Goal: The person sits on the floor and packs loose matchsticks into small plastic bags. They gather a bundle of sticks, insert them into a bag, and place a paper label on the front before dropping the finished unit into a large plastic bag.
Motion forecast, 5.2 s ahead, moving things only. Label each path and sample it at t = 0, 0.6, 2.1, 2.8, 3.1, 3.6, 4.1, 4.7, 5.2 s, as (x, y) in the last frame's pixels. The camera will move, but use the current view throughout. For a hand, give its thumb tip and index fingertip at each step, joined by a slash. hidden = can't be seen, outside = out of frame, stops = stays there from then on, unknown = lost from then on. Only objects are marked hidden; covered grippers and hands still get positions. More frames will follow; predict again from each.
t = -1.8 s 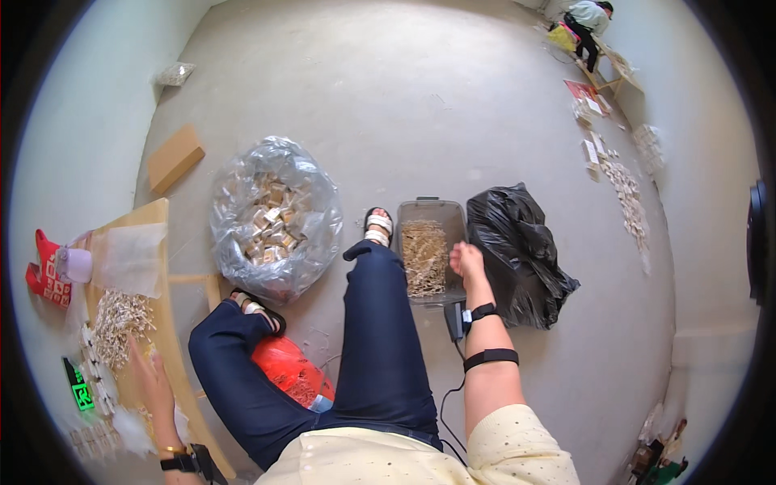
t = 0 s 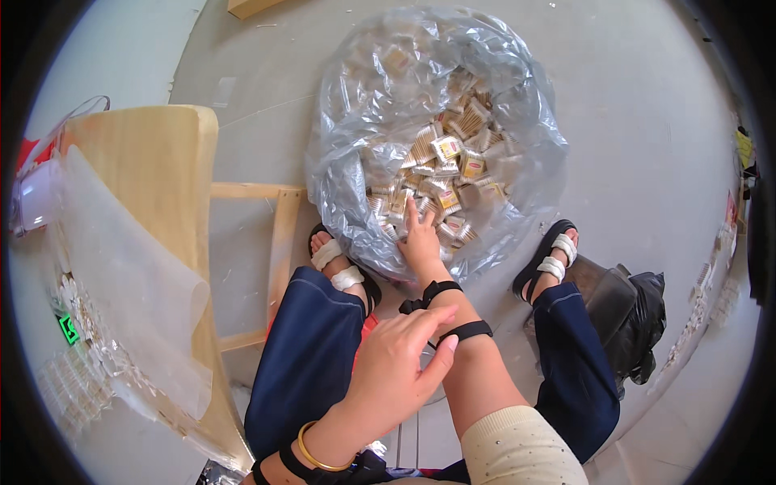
left hand: (450, 342)/(453, 313) (464, 347)/(465, 316) outside outside unknown
right hand: (402, 243)/(414, 201) (401, 245)/(400, 230) outside outside outside outside outside unknown

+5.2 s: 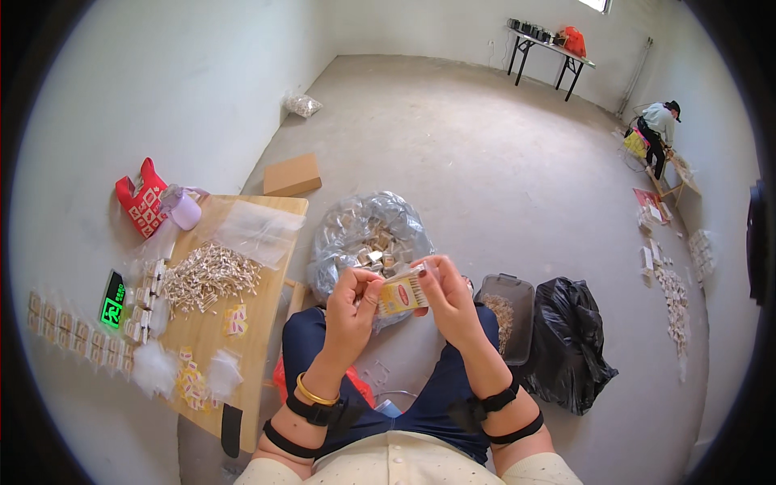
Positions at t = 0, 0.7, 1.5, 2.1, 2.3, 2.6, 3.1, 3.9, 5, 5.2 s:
bundle of cotton swabs: (401, 293) (398, 281) (400, 282) (401, 280) (405, 281) (406, 282) (420, 293) (446, 277) (464, 279) (479, 278)
small clear plastic bag: (399, 295) (397, 280) (398, 281) (401, 279) (405, 280) (406, 282) (421, 293) (438, 279) (443, 280) (441, 274)
yellow paper label: (395, 296) (400, 282) (404, 283) (408, 281) (410, 283) (410, 285) (425, 293) (439, 280) stops
left hand: (373, 279)/(375, 282) (369, 268)/(375, 288) (373, 264)/(369, 291) (365, 264)/(369, 292) (376, 266)/(375, 294) (392, 265)/(377, 287) (384, 272)/(385, 303) (420, 268)/(409, 289) (435, 279)/(431, 282) (430, 276)/(426, 279)
right hand: (430, 267)/(418, 268) (431, 258)/(420, 260) (434, 259)/(418, 272) (442, 258)/(419, 267) (441, 259)/(420, 268) (442, 262)/(423, 274) (454, 264)/(433, 276) (469, 258)/(454, 272) (491, 260)/(480, 271) (508, 260)/(494, 273)

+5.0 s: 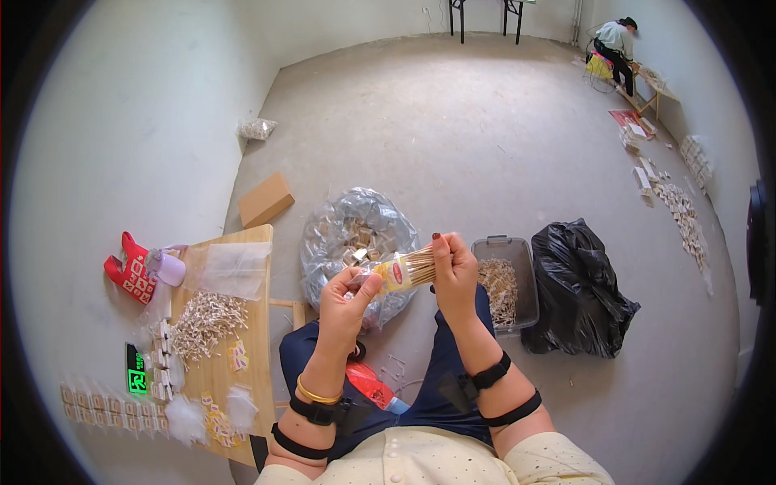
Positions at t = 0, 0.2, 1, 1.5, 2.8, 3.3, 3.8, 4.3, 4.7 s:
bundle of cotton swabs: (415, 267) (432, 261) (505, 294) hidden hidden hidden hidden hidden hidden
small clear plastic bag: (383, 278) (381, 272) (362, 289) (343, 302) (249, 407) (245, 408) stops
yellow paper label: (390, 275) (387, 270) (366, 287) (341, 302) (238, 357) stops
bundle of cotton swabs: hidden hidden hidden hidden hidden (217, 404) (254, 337) (278, 319) (289, 333)
small clear plastic bag: hidden hidden hidden hidden hidden (217, 404) (255, 336) (279, 323) (292, 332)
yellow paper label: hidden hidden hidden hidden hidden (216, 406) (251, 340) (265, 340) (281, 339)
left hand: (379, 277)/(378, 281) (374, 275)/(374, 278) (350, 289)/(351, 292) (329, 305)/(330, 308) (241, 420)/(241, 426) (200, 404)/(192, 380) (245, 351)/(235, 340) (278, 337)/(280, 340) (246, 325)/(282, 321)
right hand: (438, 240)/(432, 253) (459, 233)/(449, 251) (511, 276)/(511, 280) (357, 302)/(354, 293) (259, 360)/(264, 353) (226, 391)/(236, 397) (271, 331)/(276, 331) (294, 341)/(309, 335) (313, 317)/(320, 315)

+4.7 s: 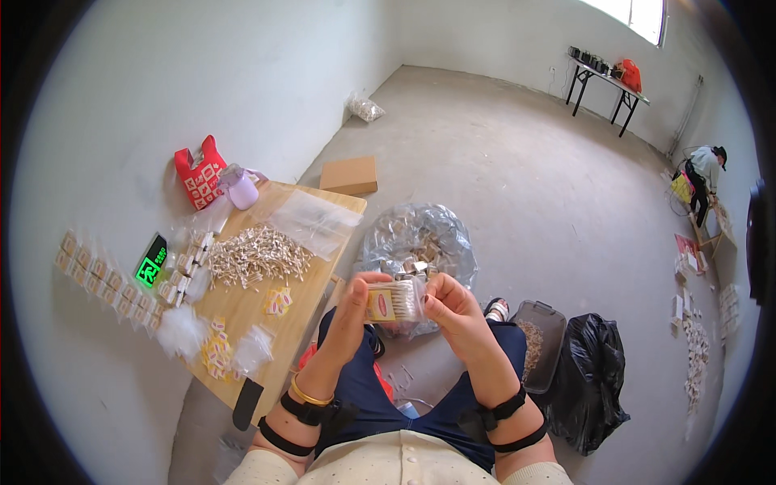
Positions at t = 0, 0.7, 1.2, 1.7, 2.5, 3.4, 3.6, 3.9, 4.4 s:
bundle of cotton swabs: (392, 302) (415, 291) (419, 285) (433, 280) (430, 294) (447, 283) (444, 281) (510, 290) (553, 336)
small clear plastic bag: (395, 302) (409, 291) (412, 285) (408, 281) (413, 294) (409, 279) (412, 288) (364, 288) (263, 347)
yellow paper label: (380, 304) (416, 291) (425, 284) (435, 280) (431, 294) (449, 285) (446, 287) (386, 289) (271, 338)
left hand: (354, 277)/(382, 289) (386, 269)/(413, 262) (393, 263)/(402, 246) (387, 265)/(390, 251) (430, 296)/(420, 282) (426, 273)/(408, 271) (444, 283)/(424, 279) (372, 285)/(370, 283) (269, 338)/(271, 334)
right hand: (426, 296)/(429, 298) (442, 266)/(436, 269) (451, 260)/(435, 273) (464, 254)/(447, 267) (453, 269)/(448, 279) (475, 261)/(460, 274) (473, 263)/(458, 276) (537, 279)/(521, 286) (575, 341)/(573, 343)

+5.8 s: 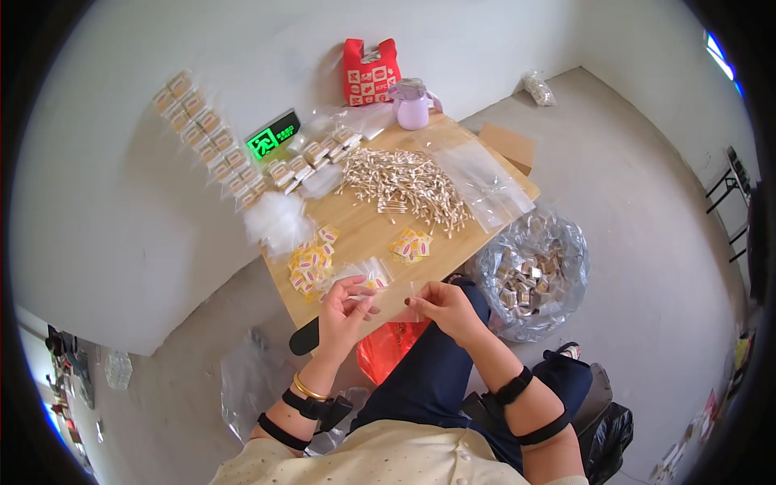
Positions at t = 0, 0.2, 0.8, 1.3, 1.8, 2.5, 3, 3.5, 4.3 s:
small clear plastic bag: (386, 302) (374, 314) (353, 289) (354, 288) (363, 281) stops
yellow paper label: (376, 284) (376, 284) (376, 284) (386, 276) (406, 249) stops
left hand: (373, 297)/(365, 281) (356, 299)/(359, 305) (318, 290)/(328, 299) (320, 283)/(330, 290) (352, 290)/(329, 273) (384, 309)/(364, 273) (392, 274)/(372, 246) (488, 297)/(488, 277) (486, 300)/(487, 287)
right hand: (411, 301)/(412, 305) (392, 307)/(399, 311) (389, 282)/(395, 286) (397, 281)/(402, 284) (429, 264)/(437, 268) (559, 285)/(552, 289) (546, 301)/(541, 302) (510, 318)/(510, 312) (494, 328)/(498, 323)

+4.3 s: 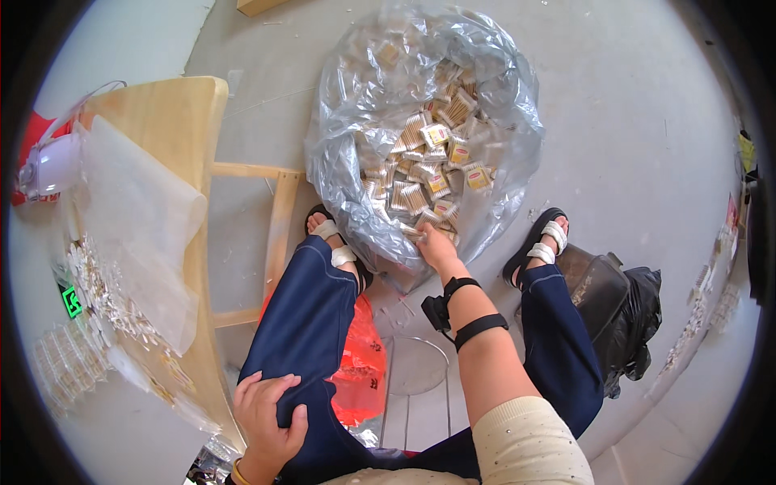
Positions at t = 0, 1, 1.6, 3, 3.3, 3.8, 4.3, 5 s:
packet of cotton swabs: hidden (411, 216) (492, 205) (310, 456) (226, 445) (186, 441) (194, 438) outside
bunch of cotton swab packets: hidden (420, 225) (488, 238) outside outside (181, 388) (152, 408) hidden
left hand: (302, 406)/(290, 382) (302, 404)/(297, 383) (308, 402)/(304, 388) (239, 452)/(308, 413) (214, 454)/(210, 426) (183, 448)/(180, 432) (200, 441)/(187, 420) outside
right hand: (418, 244)/(422, 229) (415, 229)/(421, 213) (484, 206)/(479, 197) (381, 481)/(355, 482) outside (182, 381)/(184, 358) (198, 448)/(197, 439) outside

